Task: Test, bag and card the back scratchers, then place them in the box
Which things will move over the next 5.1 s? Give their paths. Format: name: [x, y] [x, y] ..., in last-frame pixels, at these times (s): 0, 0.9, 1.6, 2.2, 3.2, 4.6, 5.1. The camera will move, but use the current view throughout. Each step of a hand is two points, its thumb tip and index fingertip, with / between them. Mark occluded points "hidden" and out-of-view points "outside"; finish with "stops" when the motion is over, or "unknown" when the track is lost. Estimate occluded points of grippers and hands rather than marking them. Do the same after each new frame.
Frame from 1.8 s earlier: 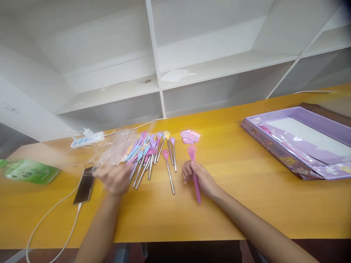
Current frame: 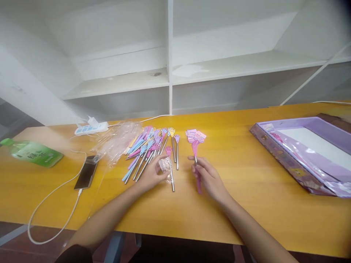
pink back scratcher with pink grip: [196, 168] [178, 176] [179, 176] [179, 186] [172, 170] stops
clear plastic sleeve bag: [165, 164] [158, 161] [162, 161] [164, 162] [163, 152] [167, 162] [167, 162]
left hand: [170, 172]/[169, 157] [163, 162]/[162, 164] [167, 166]/[166, 159] [170, 168]/[171, 162] [174, 176]/[175, 164] [177, 194]/[185, 180] [173, 175]/[177, 171]
right hand: [195, 163]/[189, 159] [181, 179]/[173, 175] [180, 176]/[180, 178] [176, 188]/[171, 180] [178, 193]/[172, 190] [181, 182]/[179, 182] [182, 187]/[177, 186]

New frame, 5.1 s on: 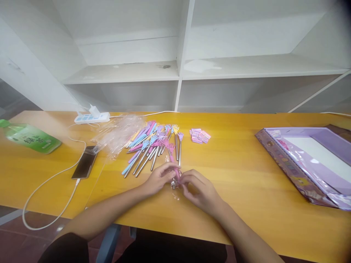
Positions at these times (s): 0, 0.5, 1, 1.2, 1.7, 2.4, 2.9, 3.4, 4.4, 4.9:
pink back scratcher with pink grip: [174, 164] [167, 157] [174, 159] [174, 159] [175, 161] [174, 161] [182, 164] [183, 166] [178, 202] [180, 204]
clear plastic sleeve bag: [171, 159] [166, 154] [171, 156] [171, 154] [171, 153] [172, 155] [180, 161] [180, 166] [177, 198] [179, 201]
left hand: [176, 173]/[180, 169] [174, 169]/[173, 164] [175, 174]/[183, 176] [181, 186]/[184, 176] [182, 185]/[185, 176] [182, 188]/[185, 175] [180, 181]/[182, 169] [178, 182]/[183, 175] [169, 164]/[174, 160] [171, 167]/[173, 158]
right hand: [185, 185]/[180, 184] [181, 186]/[177, 186] [182, 182]/[180, 182] [182, 182]/[180, 182] [188, 172]/[190, 171] [181, 178]/[180, 185] [182, 179]/[184, 189] [181, 177]/[180, 181] [176, 182]/[173, 172] [175, 185]/[173, 174]

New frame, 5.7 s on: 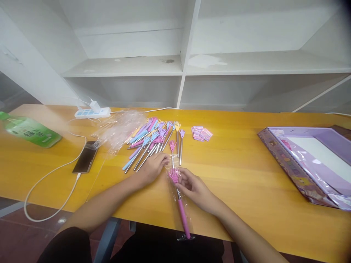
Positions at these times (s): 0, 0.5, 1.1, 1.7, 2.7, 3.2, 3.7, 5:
pink back scratcher with pink grip: [180, 202] [180, 207] [180, 203] [175, 203] [170, 206] [170, 202] [171, 207] [171, 206]
clear plastic sleeve bag: [179, 199] [179, 204] [179, 201] [174, 200] [169, 203] [169, 200] [170, 205] [169, 205]
small pink label card: hidden hidden hidden hidden [207, 135] [185, 149] [177, 155] [171, 164]
left hand: [168, 160]/[169, 163] [161, 154]/[164, 161] [165, 158]/[169, 166] [171, 162]/[171, 148] [175, 168]/[177, 149] [163, 158]/[176, 150] [159, 153]/[178, 153] [161, 152]/[177, 149]
right hand: [175, 183]/[172, 172] [173, 190]/[170, 176] [175, 187]/[172, 174] [175, 184]/[171, 178] [209, 130]/[211, 133] [188, 148]/[190, 148] [181, 154]/[182, 154] [176, 163]/[173, 161]

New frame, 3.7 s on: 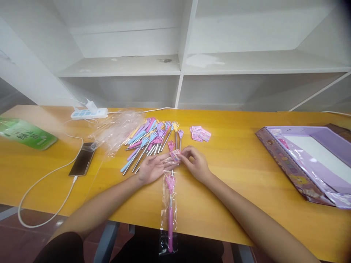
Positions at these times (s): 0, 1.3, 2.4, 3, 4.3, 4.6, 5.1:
pink back scratcher with pink grip: [171, 210] [170, 208] [168, 206] [169, 202] [167, 204] [169, 205] [173, 203]
small pink label card: [175, 156] [170, 164] [171, 165] [172, 163] stops
left hand: [158, 154]/[177, 154] [159, 153]/[176, 150] [161, 153]/[178, 150] [172, 162]/[172, 156] [174, 166]/[164, 161] [173, 167]/[162, 161] [171, 162]/[162, 161]
right hand: [180, 155]/[181, 155] [175, 164]/[172, 162] [175, 158]/[177, 150] [176, 160]/[173, 161] [171, 165]/[180, 169] [171, 165]/[179, 169] [177, 162]/[181, 167]

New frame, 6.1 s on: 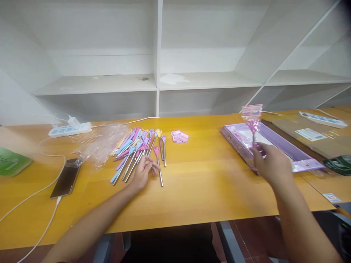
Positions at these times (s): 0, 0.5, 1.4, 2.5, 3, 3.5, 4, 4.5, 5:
pink back scratcher with pink grip: [254, 145] [254, 149] hidden [245, 145] stops
clear plastic sleeve bag: [254, 141] [253, 148] hidden [244, 144] stops
small pink label card: [252, 110] [234, 129] hidden [232, 128] stops
metal back scratcher with purple claw: [165, 150] [165, 150] [165, 150] [168, 153] [170, 150] [174, 159] stops
purple handle grip: hidden hidden hidden hidden [135, 161] [150, 159] [153, 159] [153, 161] [152, 162]
left hand: [152, 161]/[152, 163] [155, 163]/[155, 165] [158, 171]/[161, 173] [122, 161]/[122, 162] [131, 166]/[133, 166] [147, 161]/[153, 152] [150, 162]/[156, 155] [150, 163]/[156, 157] [149, 164]/[156, 159]
right hand: [251, 149]/[251, 146] [251, 147]/[251, 148] [219, 137]/[219, 140] [172, 154]/[168, 153] [177, 147]/[171, 147] [177, 159]/[179, 162] stops

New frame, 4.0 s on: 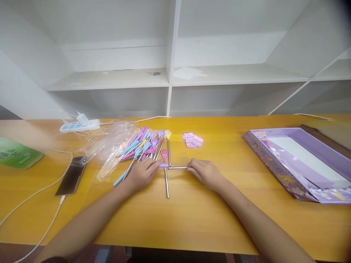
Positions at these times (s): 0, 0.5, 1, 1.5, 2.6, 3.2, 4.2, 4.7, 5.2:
metal back scratcher with purple claw: [184, 168] [185, 167] [184, 169] [183, 172] [184, 173] [180, 178] [176, 192] [178, 183] [175, 187]
purple handle grip: [160, 166] [159, 167] [159, 169] [159, 173] [161, 173] [160, 177] [163, 194] [165, 186] [165, 187]
left hand: [156, 168]/[164, 161] [156, 169]/[163, 163] [156, 170]/[164, 165] [158, 175]/[164, 172] [161, 175]/[165, 172] [159, 178]/[166, 177] [168, 193]/[167, 202] [168, 188]/[168, 188] [168, 189]/[165, 187]
right hand: [189, 168]/[190, 170] [188, 168]/[189, 169] [188, 170]/[188, 170] [188, 174]/[186, 172] [184, 176]/[188, 179] [183, 180]/[184, 183] [181, 193]/[180, 193] [180, 186]/[183, 187] [173, 188]/[179, 191]

